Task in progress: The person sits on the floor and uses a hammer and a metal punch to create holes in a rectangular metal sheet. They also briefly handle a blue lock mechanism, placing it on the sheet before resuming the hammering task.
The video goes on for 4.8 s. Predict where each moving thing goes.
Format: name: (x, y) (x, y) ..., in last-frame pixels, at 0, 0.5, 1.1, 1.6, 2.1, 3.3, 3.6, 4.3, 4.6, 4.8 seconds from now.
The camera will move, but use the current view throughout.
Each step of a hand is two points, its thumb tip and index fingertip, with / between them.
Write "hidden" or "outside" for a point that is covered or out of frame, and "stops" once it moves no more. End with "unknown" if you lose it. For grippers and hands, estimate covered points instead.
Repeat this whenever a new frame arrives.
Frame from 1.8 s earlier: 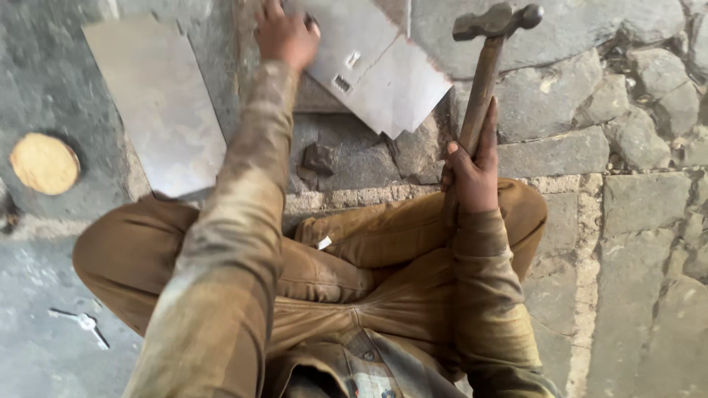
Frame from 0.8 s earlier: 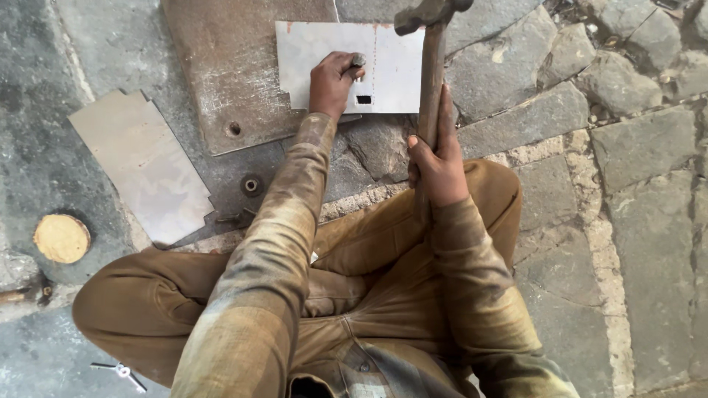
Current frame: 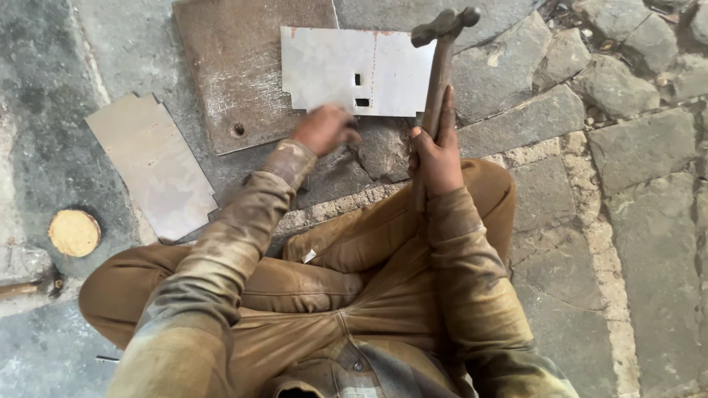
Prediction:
ball-peen hammer with wooden handle: (438, 83) (445, 81) (452, 86) (366, 116) (364, 113) (377, 111) (379, 93) (370, 24) (359, 20) (358, 28)
metal sheet with two rectangular holes: (356, 71) (367, 68) (368, 48) (324, 54) (322, 58) (323, 59) (349, 27) (346, 20) stops
left hand: (351, 131)/(353, 118) (329, 94)/(342, 71) (323, 96)/(331, 68) (296, 78)/(287, 51) (312, 70)/(302, 55) (325, 111)/(285, 52) (343, 80)/(309, 10) (338, 75)/(313, 2) stops
right hand: (416, 132)/(455, 86) (421, 134)/(459, 85) (425, 132)/(467, 90) (365, 154)/(379, 106) (368, 163)/(380, 119) (371, 149)/(391, 104) (377, 138)/(397, 94) (372, 82)/(378, 36) (367, 78)/(372, 31) (373, 82)/(377, 38)

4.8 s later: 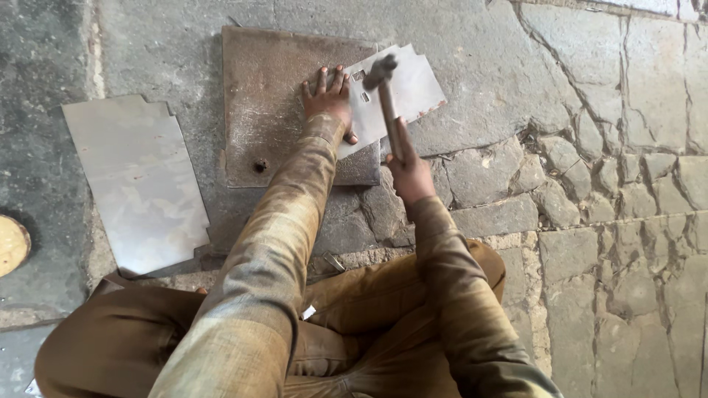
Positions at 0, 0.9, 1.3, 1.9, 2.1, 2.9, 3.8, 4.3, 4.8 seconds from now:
ball-peen hammer with wooden handle: (388, 111) (385, 111) (415, 150) (444, 176) (412, 162) (397, 148) (411, 161) (387, 256) (390, 260)
metal sheet with two rectangular holes: (382, 99) (381, 100) (381, 98) (369, 111) (370, 118) (367, 106) (369, 107) (463, 134) (463, 134)
plain metal sheet with notched corners: (137, 185) (137, 185) (137, 185) (137, 185) (137, 185) (137, 185) (137, 185) (137, 185) (121, 192)
left hand: (355, 140)/(345, 71) (355, 141)/(347, 71) (354, 144)/(329, 70) (350, 157)/(349, 132) (354, 157)/(351, 91) (354, 155)/(350, 82) (357, 153)/(351, 84) (349, 84)/(343, 69) (159, 171)/(48, 157)
right hand: (390, 161)/(404, 125) (388, 159)/(398, 123) (404, 186)/(425, 151) (423, 214)/(448, 187) (405, 208)/(431, 172) (398, 187)/(412, 151) (408, 205)/(425, 170) (380, 283)/(391, 245) (383, 281)/(395, 243)

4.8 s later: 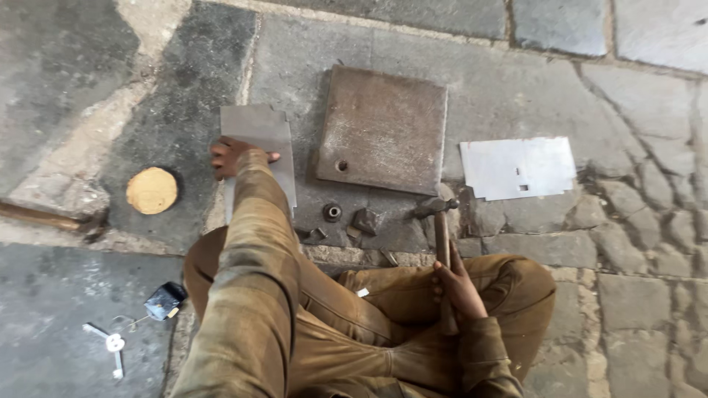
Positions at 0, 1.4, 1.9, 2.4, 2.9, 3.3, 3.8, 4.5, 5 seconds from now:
ball-peen hammer with wooden handle: (442, 249) (345, 114) (362, 139) (365, 144) (353, 152) (358, 151) (356, 170) (367, 209) (358, 276)
plain metal sheet with notched corners: (261, 160) (309, 153) (310, 150) (306, 138) (299, 121) (300, 122) (299, 123) (297, 116) (289, 132)
left hand: (277, 158)/(215, 138) (299, 135)/(279, 132) (301, 133)/(280, 129) (290, 119)/(270, 103) (275, 111)/(256, 106) (274, 110)/(255, 106) (273, 110)/(255, 107) (262, 93)/(250, 88) (293, 95)/(306, 103)
right hand: (436, 263)/(448, 238) (347, 144)/(347, 110) (366, 170)/(365, 138) (365, 175)/(367, 143) (356, 180)/(355, 148) (360, 182)/(357, 151) (360, 197)/(355, 167) (359, 231)/(365, 200) (385, 245)/(367, 240)

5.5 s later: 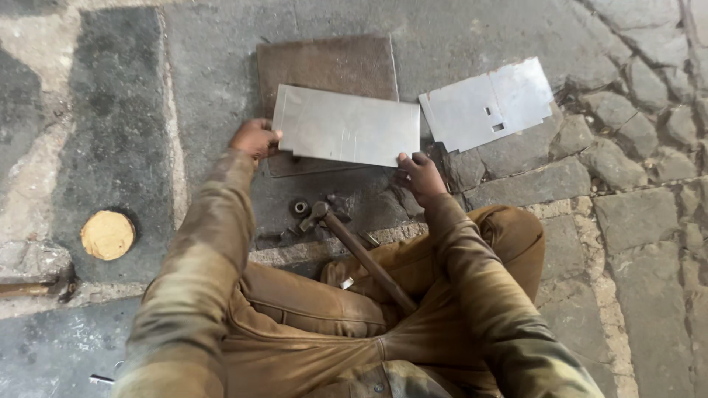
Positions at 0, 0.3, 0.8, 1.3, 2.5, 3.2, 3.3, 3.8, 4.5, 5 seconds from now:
ball-peen hammer with wooden handle: (360, 252) (360, 252) (360, 252) (382, 177) (447, 135) (458, 147) (455, 146) (454, 148) (451, 154) (405, 160)
plain metal sheet with notched corners: (347, 126) (350, 130) (346, 128) (346, 109) stops
small steel punch: hidden hidden hidden (301, 171) (347, 115) (349, 119) stops
left hand: (283, 131)/(280, 126) (287, 152)/(276, 153) (291, 137)/(274, 142) (302, 182)/(302, 179) (350, 117)/(350, 117) (351, 123)/(351, 117) stops
right hand: (403, 156)/(402, 155) (407, 154)/(415, 148) (392, 177)/(391, 167) (382, 206)/(386, 173) (432, 146)/(441, 135) (414, 161)/(426, 152) (412, 161)/(425, 151) (411, 163)/(424, 153) (404, 172)/(413, 162) (399, 197)/(404, 177)

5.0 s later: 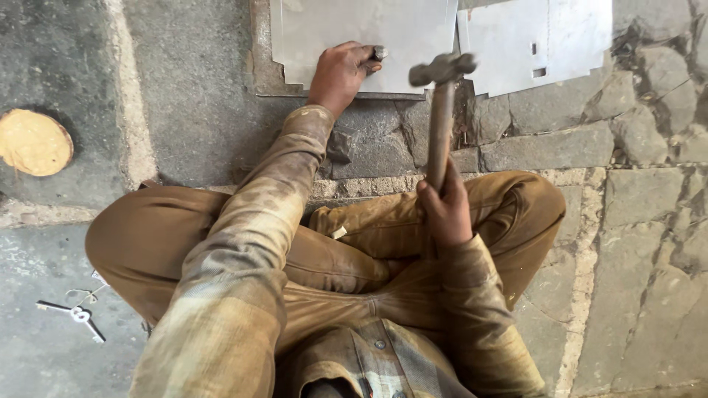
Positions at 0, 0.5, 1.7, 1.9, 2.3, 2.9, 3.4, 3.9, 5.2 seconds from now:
ball-peen hammer with wooden handle: (440, 133) (430, 146) (585, 183) (522, 134) (466, 104) (430, 106) (501, 93) (432, 97) (478, 128)
right hand: (423, 182)/(434, 154) (420, 192)/(443, 148) (550, 148)/(650, 85) (453, 146)/(475, 95) (449, 159)/(491, 104) (427, 156)/(451, 106) (470, 157)/(519, 93) (434, 157)/(455, 107) (442, 154)/(461, 104)

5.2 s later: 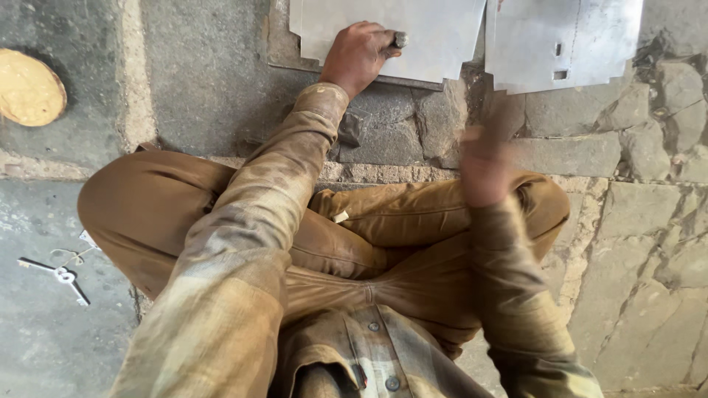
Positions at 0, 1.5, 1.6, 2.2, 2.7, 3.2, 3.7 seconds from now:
ball-peen hammer with wooden handle: (498, 116) (492, 109) (492, 108) (487, 108) (486, 107) (484, 105) (471, 107)
small steel punch: (397, 41) (383, 10) (383, 6) hidden hidden (385, 34) (390, 23)
left hand: (396, 51)/(389, 44) outside/(382, 2) outside outside (374, 3)/(374, 14) (389, 15)/(385, 24) (392, 25)/(388, 24)
right hand: (457, 142)/(483, 90) (470, 149)/(504, 107) (471, 149)/(504, 107) (468, 151)/(500, 107) (468, 151)/(500, 106) (465, 153)/(498, 104) (454, 160)/(489, 106)

